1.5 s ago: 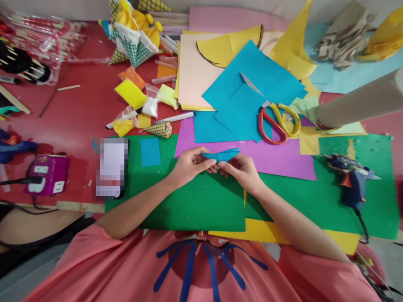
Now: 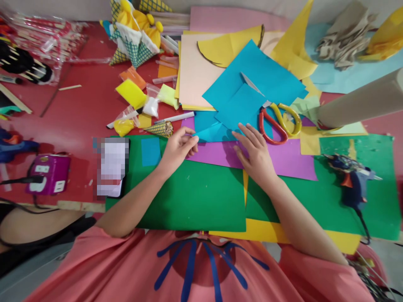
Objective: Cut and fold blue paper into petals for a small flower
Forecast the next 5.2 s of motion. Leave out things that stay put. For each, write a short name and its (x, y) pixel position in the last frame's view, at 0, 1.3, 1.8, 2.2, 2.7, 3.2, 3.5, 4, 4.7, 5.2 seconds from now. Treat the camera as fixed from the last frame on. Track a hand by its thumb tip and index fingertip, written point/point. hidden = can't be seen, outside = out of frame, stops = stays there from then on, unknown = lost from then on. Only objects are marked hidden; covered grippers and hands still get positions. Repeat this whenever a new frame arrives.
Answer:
small folded blue paper triangle: (208, 133) (191, 123) stops
blue paper offcut with pointed corner: (240, 113) (225, 140) (221, 144) (219, 142) (222, 145) (225, 157) (226, 156) (223, 155) (225, 155) (226, 154)
left hand: (200, 137)/(196, 137) (202, 146)/(212, 134) (210, 165)/(222, 152) (216, 167)/(217, 162) (210, 162)/(212, 160) (216, 171)/(219, 161) (216, 167)/(218, 155) (222, 177)/(228, 162) (224, 181)/(224, 161) (224, 182)/(225, 160)
right hand: (236, 147)/(230, 134) (221, 167)/(215, 149) (225, 169)/(220, 158) (225, 173)/(220, 165) (238, 162)/(233, 162) (218, 180)/(222, 172) (222, 168)/(224, 170) (228, 161)/(227, 145) (232, 162)/(223, 157) (232, 162)/(221, 153)

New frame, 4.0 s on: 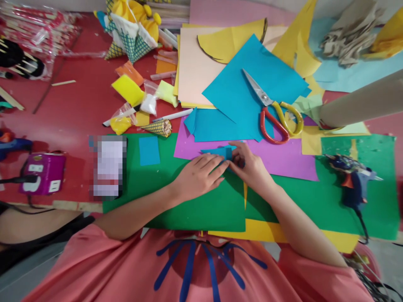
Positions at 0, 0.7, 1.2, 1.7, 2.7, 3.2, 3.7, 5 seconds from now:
left hand: (222, 177)/(229, 162) (224, 181)/(224, 161) (224, 182)/(225, 160) (224, 182)/(226, 159) (224, 182)/(227, 159) (224, 182)/(226, 159) (219, 178)/(222, 157) (196, 178)/(201, 155)
right hand: (229, 161)/(228, 145) (233, 162)/(223, 156) (232, 162)/(221, 153) stops

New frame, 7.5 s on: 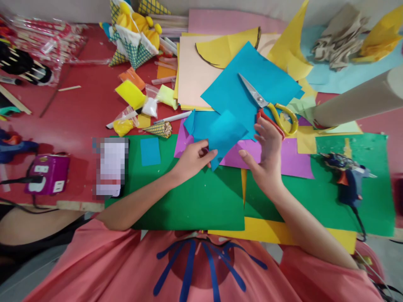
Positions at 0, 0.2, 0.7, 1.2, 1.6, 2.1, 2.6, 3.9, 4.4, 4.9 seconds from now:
blue paper offcut with pointed corner: (225, 137) (215, 138) (221, 148) (222, 149) (222, 150) (222, 157) (222, 158) (223, 161) stops
left hand: (219, 150)/(213, 156) (226, 155)/(218, 155) (218, 150)/(214, 152) (211, 147)/(206, 157) (213, 154)/(195, 158) (209, 152)/(214, 150) (207, 156)/(216, 151) (216, 155)/(217, 155) stops
right hand: (239, 151)/(259, 121) (226, 147)/(227, 140) (225, 152)/(224, 151) (226, 150)/(227, 151) (227, 153)/(225, 153) (231, 152)/(224, 147) (238, 142)/(223, 144) (225, 156)/(222, 152) stops

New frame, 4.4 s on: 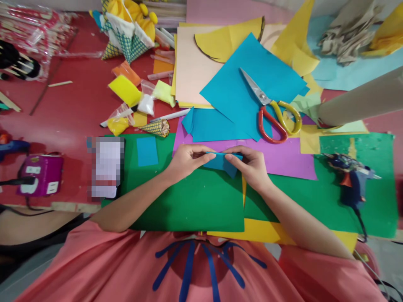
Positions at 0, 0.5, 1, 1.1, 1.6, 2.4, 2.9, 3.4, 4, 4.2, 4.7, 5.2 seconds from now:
blue paper offcut with pointed corner: (222, 162) (222, 162) (221, 162) (221, 163) (218, 164) (216, 165) (214, 166) (215, 166) (215, 166) (214, 165) (213, 163) (217, 169)
left hand: (216, 156)/(216, 155) (216, 155)/(216, 153) (213, 154)/(213, 154) (214, 157)/(215, 155) (215, 155)/(215, 156) (215, 156)/(215, 159) (213, 157)/(214, 161) (215, 158)/(215, 160) (212, 151)/(209, 156) (212, 151)/(210, 156) (211, 148)/(208, 154) (215, 157)/(214, 161)
right hand: (225, 156)/(223, 153) (225, 155)/(223, 153) (226, 155)/(224, 153) (225, 156)/(222, 154) (223, 158)/(222, 155) (221, 159)/(219, 158) (219, 160)/(218, 160) (221, 159)/(221, 161) (223, 157)/(223, 160) (223, 157)/(224, 160) (227, 153)/(228, 156) (222, 160)/(222, 163)

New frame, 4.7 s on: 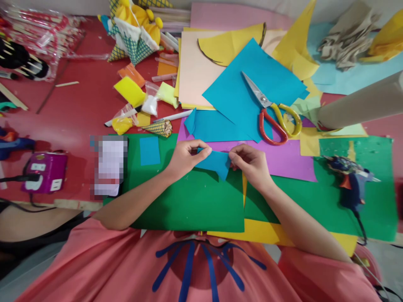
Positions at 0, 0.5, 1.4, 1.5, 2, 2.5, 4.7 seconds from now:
blue paper offcut with pointed corner: (215, 163) (218, 169) (219, 159) (222, 158) (221, 163) (220, 156) (209, 158)
left hand: (212, 149)/(210, 154) (216, 157)/(215, 162) (205, 143)/(205, 149) (201, 144)/(211, 137) (216, 163)/(222, 148) (214, 148)/(207, 153) (203, 154)/(207, 138)
right hand: (228, 154)/(229, 157) (223, 161)/(224, 163) (235, 150)/(237, 154) (238, 148)/(239, 153) (232, 151)/(236, 157) (227, 156)/(229, 155) unknown

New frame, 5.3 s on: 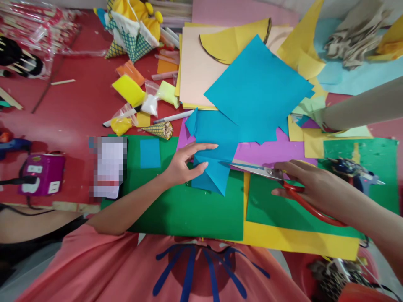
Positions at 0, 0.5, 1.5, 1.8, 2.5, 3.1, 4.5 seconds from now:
blue paper offcut with pointed corner: (214, 164) (215, 164) (218, 167) (218, 167) (220, 170) (222, 166) (223, 165)
scissors with red and yellow handles: (286, 179) (285, 179) (283, 180) (282, 180) (280, 181) (282, 181) (277, 180)
left hand: (206, 163)/(214, 147) (207, 164)/(216, 148) (211, 169)/(220, 151) (212, 169)/(221, 151) (215, 172)/(224, 151) stops
right hand: (273, 186)/(268, 168) (270, 187)/(264, 167) (268, 189)/(261, 169) (268, 189)/(262, 170) (266, 190)/(260, 171) (267, 189)/(263, 171) (264, 188)/(259, 171)

